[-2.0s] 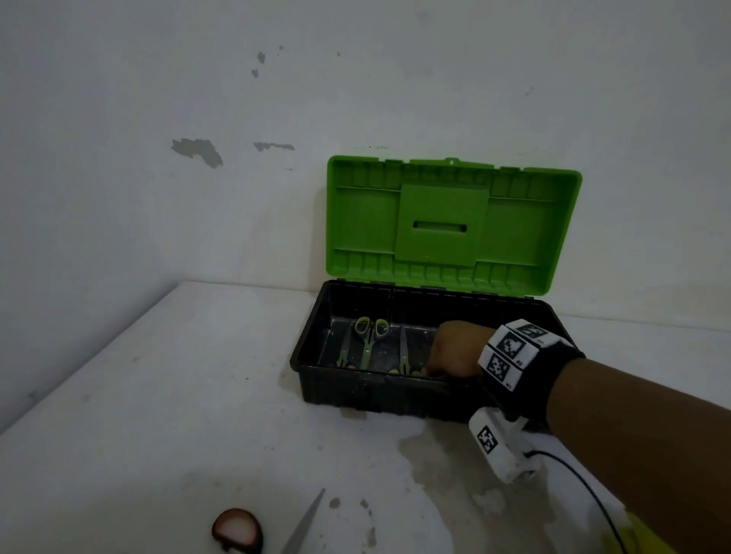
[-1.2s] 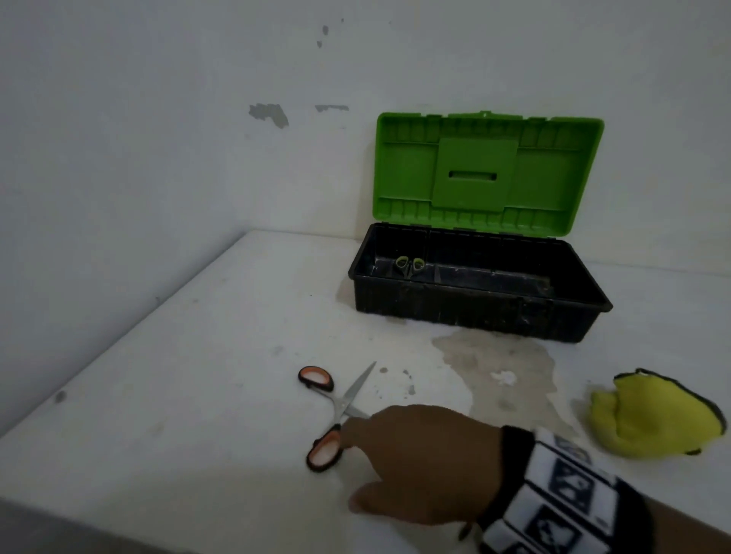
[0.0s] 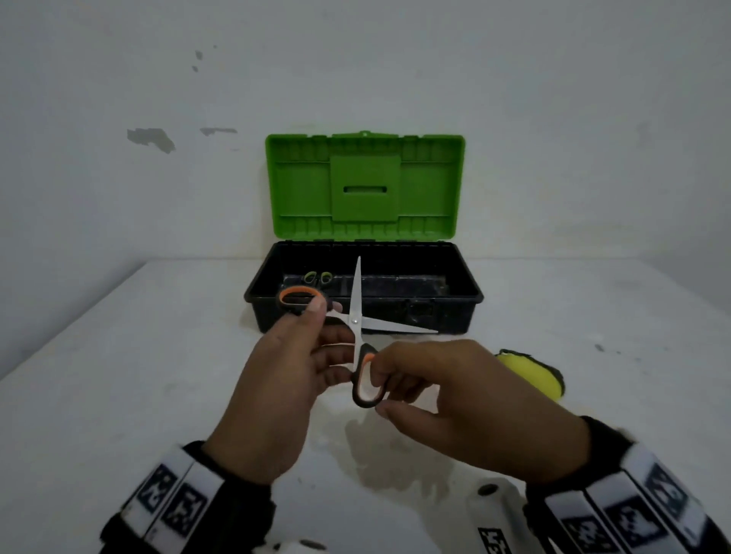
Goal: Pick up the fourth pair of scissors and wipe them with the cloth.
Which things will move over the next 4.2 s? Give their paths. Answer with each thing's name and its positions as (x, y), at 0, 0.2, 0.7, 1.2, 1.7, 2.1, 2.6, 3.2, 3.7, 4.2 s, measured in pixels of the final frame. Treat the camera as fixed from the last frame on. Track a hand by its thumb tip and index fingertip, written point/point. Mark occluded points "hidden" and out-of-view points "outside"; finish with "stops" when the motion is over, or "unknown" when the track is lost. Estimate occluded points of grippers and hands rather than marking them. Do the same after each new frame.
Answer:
scissors with orange and black handles: (354, 322) (385, 313) (367, 315) (362, 298) (342, 269) (345, 253) (349, 263) (353, 276) stops
yellow cloth with dark edging: (532, 374) (532, 374) (532, 374) (504, 357) (449, 317) (394, 313) (379, 316) (392, 346) (391, 347) (425, 358)
left hand: (322, 302)/(345, 313) (357, 298)/(378, 306) (343, 291)/(365, 304) (346, 278)/(362, 297) (324, 250)/(342, 268) (330, 236)/(346, 256) (333, 246)/(346, 272) (335, 250)/(345, 286) (333, 247)/(343, 281) (326, 253)/(340, 277)
right hand: (378, 407)/(367, 383) (399, 405)/(386, 374) (522, 404)/(491, 339) (499, 334)/(510, 336) (461, 237)/(453, 241) (391, 263)/(382, 249) (375, 280)/(364, 272) (388, 289)/(377, 282) (388, 286)/(380, 279) (420, 294)/(410, 284)

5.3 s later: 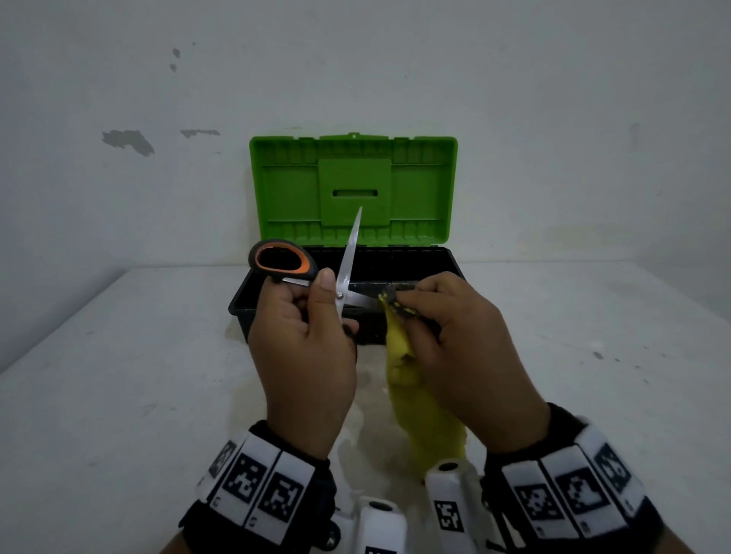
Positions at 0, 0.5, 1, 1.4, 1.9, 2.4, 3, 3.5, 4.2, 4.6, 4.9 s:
scissors with orange and black handles: (340, 295) (335, 301) (348, 306) (351, 302) (342, 306) (333, 303) (346, 302) (360, 326) (359, 335) (360, 341) (356, 343)
yellow cloth with dark edging: (417, 388) (417, 392) (398, 398) (414, 392) (431, 391) (432, 394) (424, 361) (405, 395) (410, 392) (406, 397) (404, 397)
left hand: (323, 268)/(333, 291) (316, 278)/(327, 297) (327, 287)/(348, 316) (329, 287)/(351, 327) (321, 292)/(344, 316) (312, 285)/(332, 305) (363, 300)/(372, 316) (356, 303)/(355, 333) (356, 306)/(352, 334) (357, 312)/(356, 342) (351, 317)/(356, 344)
right hand: (397, 309)/(385, 301) (407, 318)/(395, 310) (385, 331)/(373, 312) (407, 321)/(391, 301) (429, 325)/(418, 296) (428, 312)/(414, 301) (392, 283)/(398, 271) (377, 326)/(379, 299) (391, 313)/(388, 304) (386, 318)/(383, 311) (385, 315)/(382, 308)

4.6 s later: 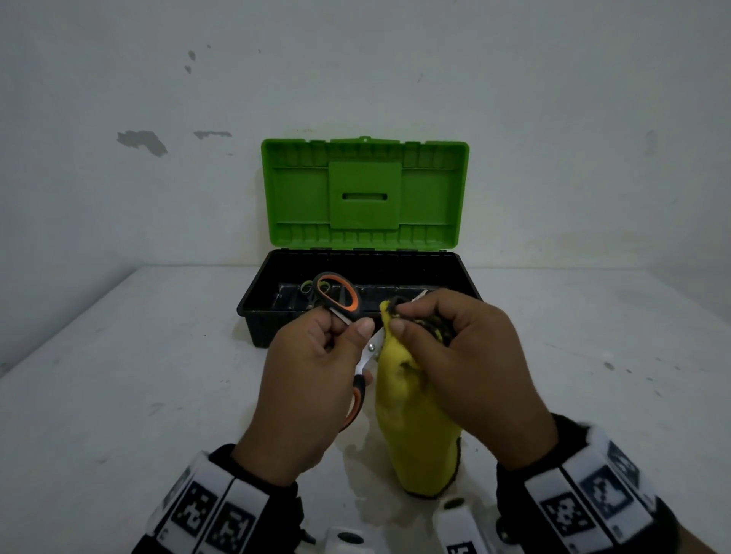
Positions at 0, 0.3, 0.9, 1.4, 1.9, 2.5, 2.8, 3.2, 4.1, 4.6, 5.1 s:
scissors with orange and black handles: (370, 347) (366, 349) (362, 358) (366, 349) (368, 356) (371, 359) (370, 354) (372, 363) (363, 358) (357, 358) (396, 346)
yellow cloth with dark edging: (416, 406) (414, 405) (445, 373) (421, 418) (435, 407) (455, 389) (446, 398) (439, 410) (431, 415) (446, 406) (442, 448)
left hand: (367, 318)/(366, 348) (361, 322)/(366, 350) (357, 329)/(355, 359) (362, 319)/(361, 352) (364, 329)/(352, 366) (366, 331)/(359, 366) (368, 325)/(351, 362) (373, 339)/(371, 360) (358, 333)/(351, 365) (359, 332)/(349, 354) (362, 366)/(364, 367)
right hand: (397, 324)/(394, 317) (396, 321)/(393, 314) (425, 325)/(419, 310) (390, 341)/(383, 326) (414, 325)/(412, 311) (448, 305)/(446, 295) (416, 316)/(410, 307) (409, 317)/(400, 313) (394, 335)/(385, 325) (439, 314)/(429, 312) (404, 335)/(388, 357)

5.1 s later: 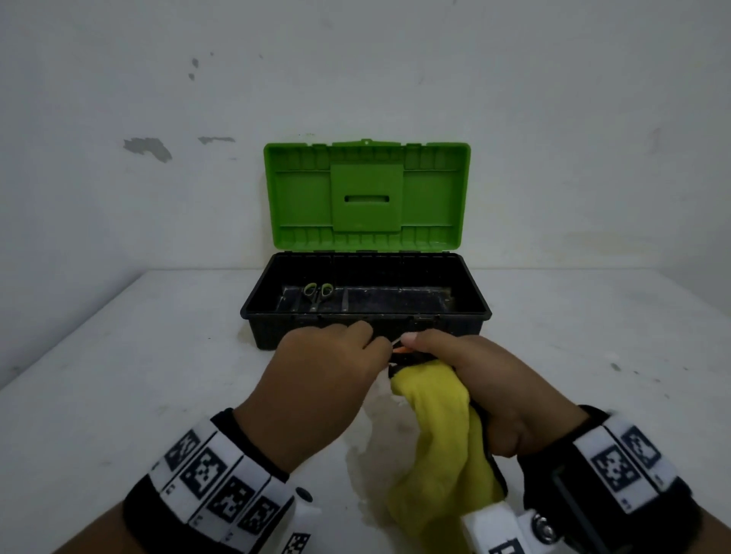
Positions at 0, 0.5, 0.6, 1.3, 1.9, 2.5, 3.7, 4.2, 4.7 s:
scissors with orange and black handles: (396, 348) (376, 314) (373, 304) (358, 308) (384, 316) (381, 322) (382, 318) (394, 328) (384, 328)
yellow cloth with dark edging: (443, 451) (439, 455) (432, 453) (467, 417) (434, 404) (436, 405) (487, 387) (452, 423) (451, 416)
left hand: (363, 369)/(365, 370) (310, 298)/(340, 321) (314, 300)/(350, 318) (340, 303)/(357, 308) (370, 316)/(379, 318) (365, 325)/(373, 325) (365, 312)/(375, 317) (377, 318)/(390, 331) (365, 318)/(375, 325)
right hand: (404, 338)/(389, 359) (426, 339)/(417, 374) (418, 343)/(406, 368) (459, 328)/(456, 307) (418, 310)/(414, 293) (420, 313)/(416, 301) (473, 298)/(470, 284) (412, 326)/(407, 315) (412, 323)/(409, 311)

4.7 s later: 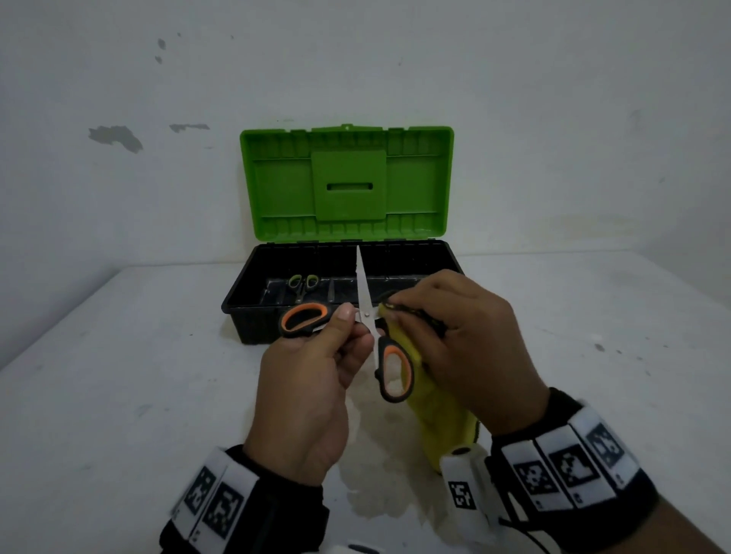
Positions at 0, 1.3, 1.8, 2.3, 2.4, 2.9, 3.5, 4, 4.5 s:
scissors with orange and black handles: (367, 316) (360, 320) (356, 330) (353, 352) (364, 345) (362, 348) (364, 348) (351, 341) (373, 344)
yellow cloth with dark edging: (436, 402) (446, 397) (471, 378) (430, 411) (430, 407) (429, 412) (439, 400) (461, 390) (445, 414)
left hand: (347, 306)/(357, 314) (341, 310)/(353, 324) (343, 303)/(358, 325) (346, 290)/(350, 340) (345, 294)/(347, 342) (346, 295)/(347, 345) (344, 296)/(344, 349) (331, 295)/(336, 336) (359, 301)/(362, 340)
right hand: (395, 310)/(392, 298) (420, 299)/(418, 302) (456, 285)/(453, 280) (371, 333)/(367, 328) (382, 321)/(378, 317) (379, 326)/(378, 324) (401, 313)/(397, 309) (441, 300)/(440, 294) (392, 325)/(388, 323)

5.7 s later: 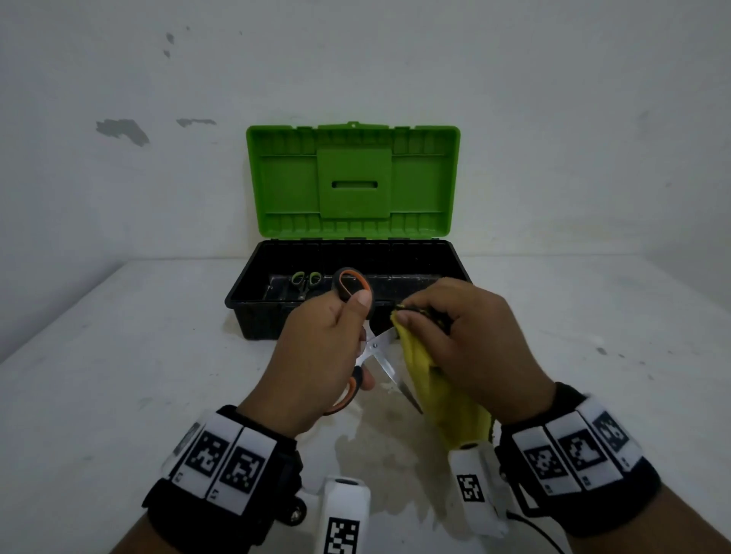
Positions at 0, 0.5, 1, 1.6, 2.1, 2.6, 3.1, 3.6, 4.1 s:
scissors with orange and black handles: (372, 345) (371, 351) (359, 343) (348, 329) (361, 335) (345, 325) (323, 344) (367, 379) (365, 384)
yellow cloth with dark edging: (445, 394) (454, 396) (467, 380) (379, 367) (376, 402) (398, 442) (462, 403) (402, 386) (414, 432)
left hand: (365, 293)/(353, 341) (359, 301)/(350, 349) (334, 296)/(338, 341) (315, 283)/(331, 331) (343, 282)/(348, 334) (315, 275)/(329, 323) (312, 288)/(308, 338) (373, 318)/(352, 367) (374, 326)/(357, 368)
right hand: (399, 313)/(398, 311) (410, 313)/(407, 312) (466, 283)/(463, 283) (439, 319)/(416, 336) (375, 350)/(365, 355) (393, 356)/(400, 391) (480, 328)/(465, 362) (407, 323)/(391, 351) (377, 387)/(376, 387)

